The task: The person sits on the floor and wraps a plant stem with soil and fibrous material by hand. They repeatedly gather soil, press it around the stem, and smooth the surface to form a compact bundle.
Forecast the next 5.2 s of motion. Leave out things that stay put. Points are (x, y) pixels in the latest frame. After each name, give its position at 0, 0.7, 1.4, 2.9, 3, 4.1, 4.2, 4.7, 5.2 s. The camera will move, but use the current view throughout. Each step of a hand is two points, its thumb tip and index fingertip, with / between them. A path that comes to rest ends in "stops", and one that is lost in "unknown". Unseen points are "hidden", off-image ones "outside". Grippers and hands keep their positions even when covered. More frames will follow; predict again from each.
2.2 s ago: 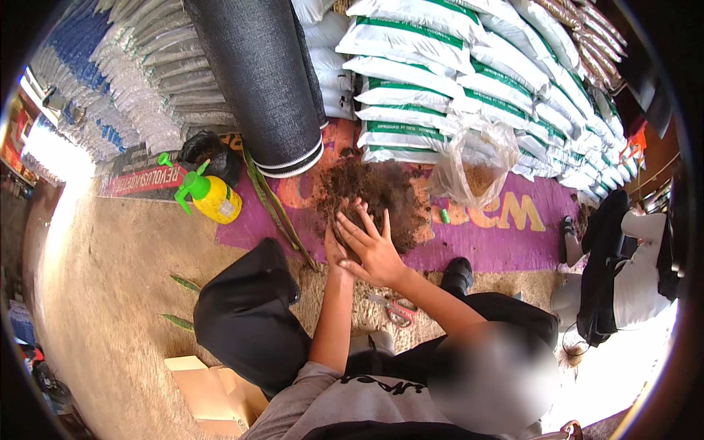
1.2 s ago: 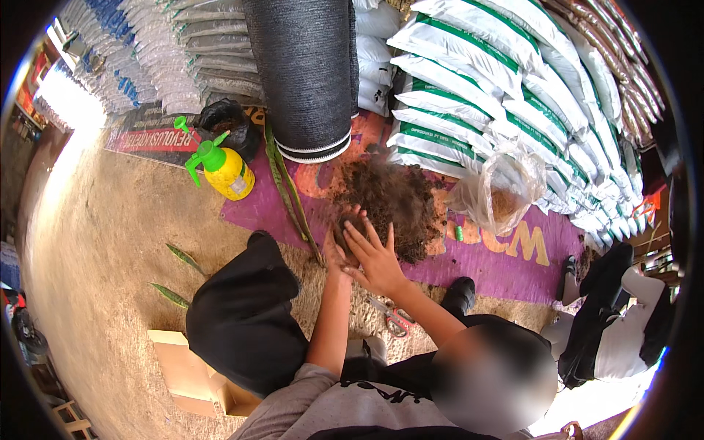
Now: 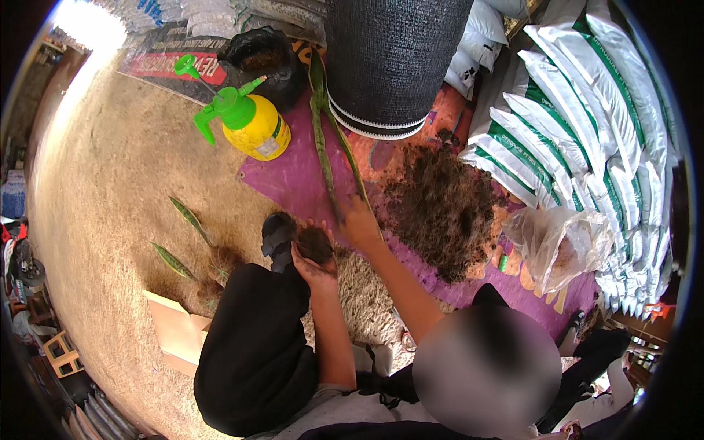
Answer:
long yellow-edged snake plant leaf: (347, 148) (342, 140) (366, 196) (458, 189) (460, 187) (469, 109) (465, 104) (480, 122) (487, 123)
ball of dark soil and fiber: (315, 244) (308, 247) (330, 235) (423, 301) (423, 300) (430, 244) (429, 236) (451, 275) (448, 269)
left hand: (289, 239)/(299, 223) (284, 241)/(293, 226) (304, 227)/(321, 210) (431, 297)/(441, 272) (432, 295)/(441, 271) (452, 241)/(443, 214) (444, 234)/(428, 210) (467, 246)/(470, 215) (449, 233)/(465, 211)
right hand: (342, 223)/(345, 205) (369, 217)/(368, 194) (388, 299)/(367, 255) (450, 253)/(456, 206) (450, 253)/(455, 206) (476, 202)/(471, 176) (487, 206)/(486, 179) (458, 281)/(480, 252) (448, 275)/(472, 254)

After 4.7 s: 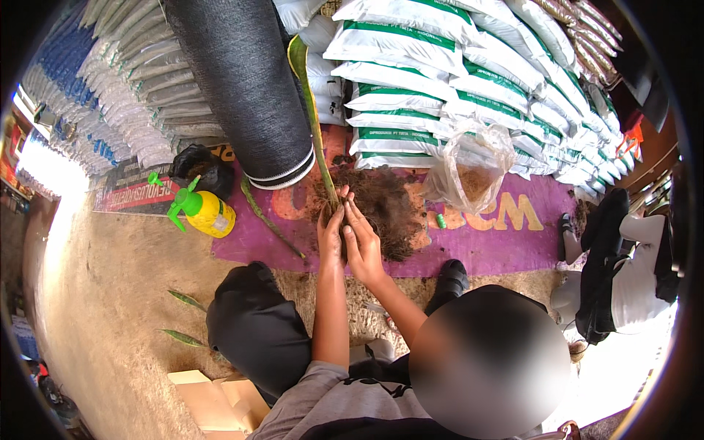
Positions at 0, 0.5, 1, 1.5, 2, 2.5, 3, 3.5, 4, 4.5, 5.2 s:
long yellow-edged snake plant leaf: (317, 134) (323, 132) (338, 134) (331, 133) (316, 140) (313, 143) (317, 144) (318, 142) (321, 139) (300, 148) (297, 152)
ball of dark soil and fiber: (343, 229) (343, 228) (346, 222) (352, 228) (340, 238) (336, 238) (341, 239) (342, 238) (348, 232) (306, 240) (297, 248)
left hand: (340, 205)/(338, 188) (328, 205)/(339, 190) (325, 207)/(347, 189) (343, 206)/(349, 195) (334, 219)/(335, 210) (328, 221)/(331, 214) (335, 222)/(336, 213) (336, 220)/(338, 213) (341, 209)/(348, 202) (300, 218)/(308, 210) (293, 231)/(300, 225)
right hand: (344, 227)/(348, 202) (341, 230)/(344, 206) (343, 230)/(356, 203) (350, 244)/(358, 215) (396, 219)/(404, 209) (384, 215)/(386, 195) (396, 195)/(399, 193) (395, 185)/(401, 178) (413, 191)/(413, 192) (343, 243)/(347, 230) (323, 257)/(320, 250)

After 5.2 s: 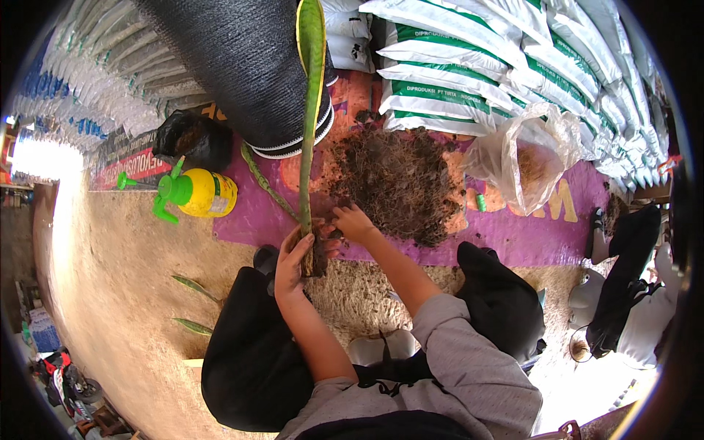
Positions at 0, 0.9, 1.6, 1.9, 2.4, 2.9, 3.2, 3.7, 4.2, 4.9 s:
long yellow-edged snake plant leaf: (310, 121) (367, 131) (366, 144) (377, 156) (369, 157) (374, 155) (374, 163) (374, 169) (377, 170) (380, 175)
ball of dark soil and fiber: (315, 254) (406, 239) (411, 246) (423, 255) (428, 250) (432, 249) (424, 249) (417, 254) (424, 253) (415, 261)
left hand: (308, 235)/(318, 221) (402, 221)/(407, 203) (403, 228)/(405, 213) (411, 229)/(414, 209) (406, 229)/(411, 211) (413, 230)/(419, 216) (401, 232)/(418, 216) (395, 229)/(413, 215) stops
right hand: (343, 234)/(339, 224) (431, 240)/(453, 218) (444, 253)/(457, 239) (431, 262)/(448, 240) (431, 264)/(441, 234) (433, 262)/(456, 237) (423, 262)/(440, 238) (420, 265)/(434, 240) (430, 270)/(441, 243) (438, 270)/(446, 245)

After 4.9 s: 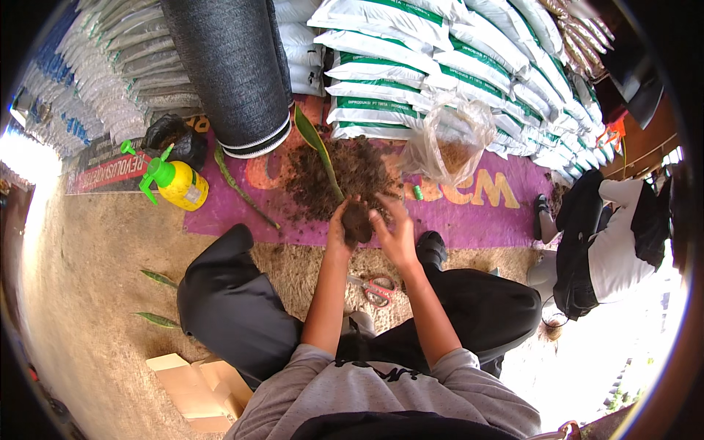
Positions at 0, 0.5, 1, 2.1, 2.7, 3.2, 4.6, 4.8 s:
ball of dark soil and fiber: (356, 221) (351, 226) (348, 229) (346, 229) (347, 226) (341, 227) (344, 228) (355, 222)
left hand: (343, 200)/(353, 194) (346, 203)/(359, 195) (332, 208)/(349, 200) (328, 213)/(349, 207) (330, 203)/(346, 203) (327, 205)/(343, 201) (322, 214)/(342, 214) (325, 208)/(347, 210)
right hand: (373, 214)/(378, 196) (348, 215)/(348, 195) (350, 226)/(349, 202) (338, 221)/(339, 211) (344, 247)/(343, 208) (334, 218)/(338, 198) (334, 231)/(348, 214) (345, 225)/(357, 208)

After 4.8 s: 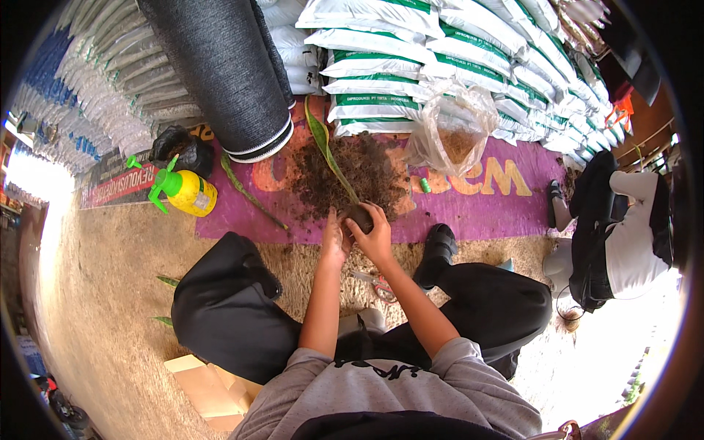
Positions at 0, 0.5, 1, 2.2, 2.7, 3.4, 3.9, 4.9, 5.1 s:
ball of dark soil and fiber: (357, 219) (351, 221) (352, 225) (344, 225) (339, 222) (337, 224) (356, 229) (344, 236) (344, 231)
left hand: (329, 207)/(352, 207) (330, 209)/(348, 204) (337, 208)/(354, 203) (334, 210)/(351, 204) (320, 204)/(337, 200) (326, 225)/(336, 209) (319, 210)/(351, 212) (334, 226)/(349, 220) (333, 223)/(344, 212)
right hand: (347, 222)/(360, 205) (347, 223)/(361, 200) (355, 216)/(367, 193) (340, 231)/(339, 214) (346, 229)/(357, 194) (324, 244)/(326, 209) (350, 234)/(361, 212) (335, 230)/(340, 213) (338, 228)/(342, 213)

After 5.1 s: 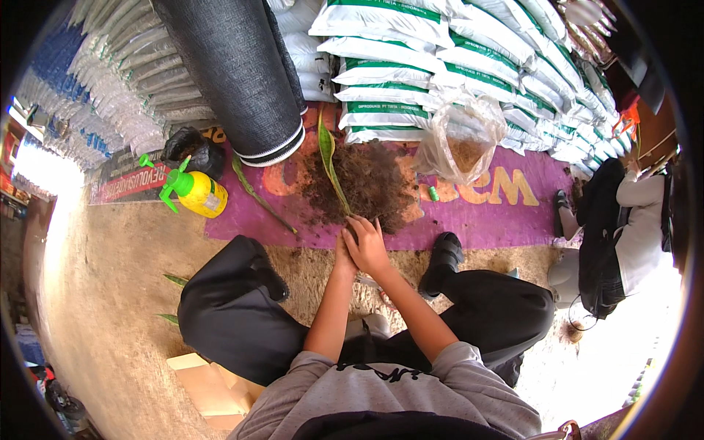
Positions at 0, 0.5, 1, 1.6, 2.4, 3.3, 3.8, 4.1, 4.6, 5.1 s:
long yellow-edged snake plant leaf: (329, 163) (315, 126) (287, 59) (270, 72) (272, 79) (271, 94) (276, 98) (305, 78) (281, 59) (271, 71)
ball of dark soil and fiber: (352, 236) (353, 230) (336, 199) (319, 183) (313, 194) (324, 197) (327, 194) (344, 205) (331, 198) (320, 188)
left hand: (342, 228)/(353, 218) (337, 210)/(350, 204) (317, 178)/(332, 168) (284, 175)/(300, 159) (294, 178)/(307, 167) (305, 173)/(316, 168) (305, 174)/(324, 161) (336, 181)/(344, 174) (315, 172)/(327, 162) (296, 166)/(318, 154)
right hand: (347, 233)/(351, 218) (347, 231)/(348, 209) (331, 207)/(330, 180) (308, 192)/(326, 160) (298, 205)/(299, 169) (332, 203)/(352, 158) (323, 194)/(340, 153) (343, 210)/(349, 180) (328, 205)/(334, 172) (312, 197)/(325, 166)

